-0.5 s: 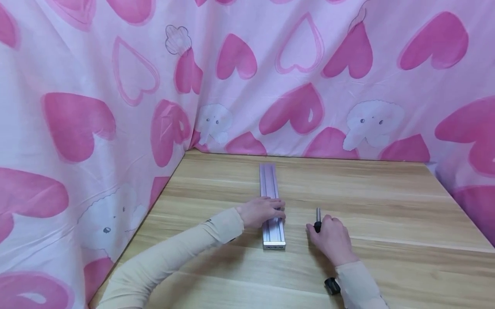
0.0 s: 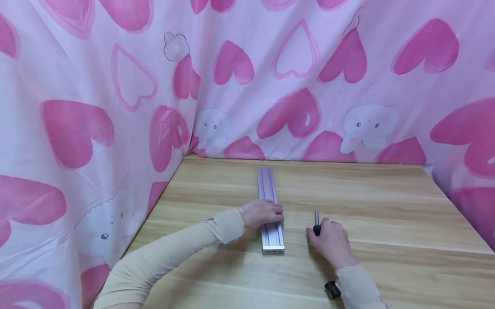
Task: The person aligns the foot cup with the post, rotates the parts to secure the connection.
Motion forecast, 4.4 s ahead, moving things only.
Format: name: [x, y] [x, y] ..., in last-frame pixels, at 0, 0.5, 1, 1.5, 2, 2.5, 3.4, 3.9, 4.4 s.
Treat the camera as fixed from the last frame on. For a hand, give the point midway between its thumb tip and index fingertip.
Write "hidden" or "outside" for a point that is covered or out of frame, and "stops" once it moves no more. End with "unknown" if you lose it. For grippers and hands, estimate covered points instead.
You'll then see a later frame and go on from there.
silver aluminum profile post: [269, 207] [266, 208] [255, 204] [241, 212] [236, 220] [237, 223] [241, 227] stops
black foot cup with threaded rod: [317, 227] [319, 227] [327, 227] [324, 227] [318, 231] [316, 232] [319, 234] [318, 236] [318, 238]
left hand: [275, 222] [275, 217] [270, 215] [260, 218] [260, 225] [262, 229] [265, 232] [265, 234] [263, 236]
right hand: [317, 235] [319, 236] [327, 232] [328, 233] [324, 236] [322, 236] [326, 236] stops

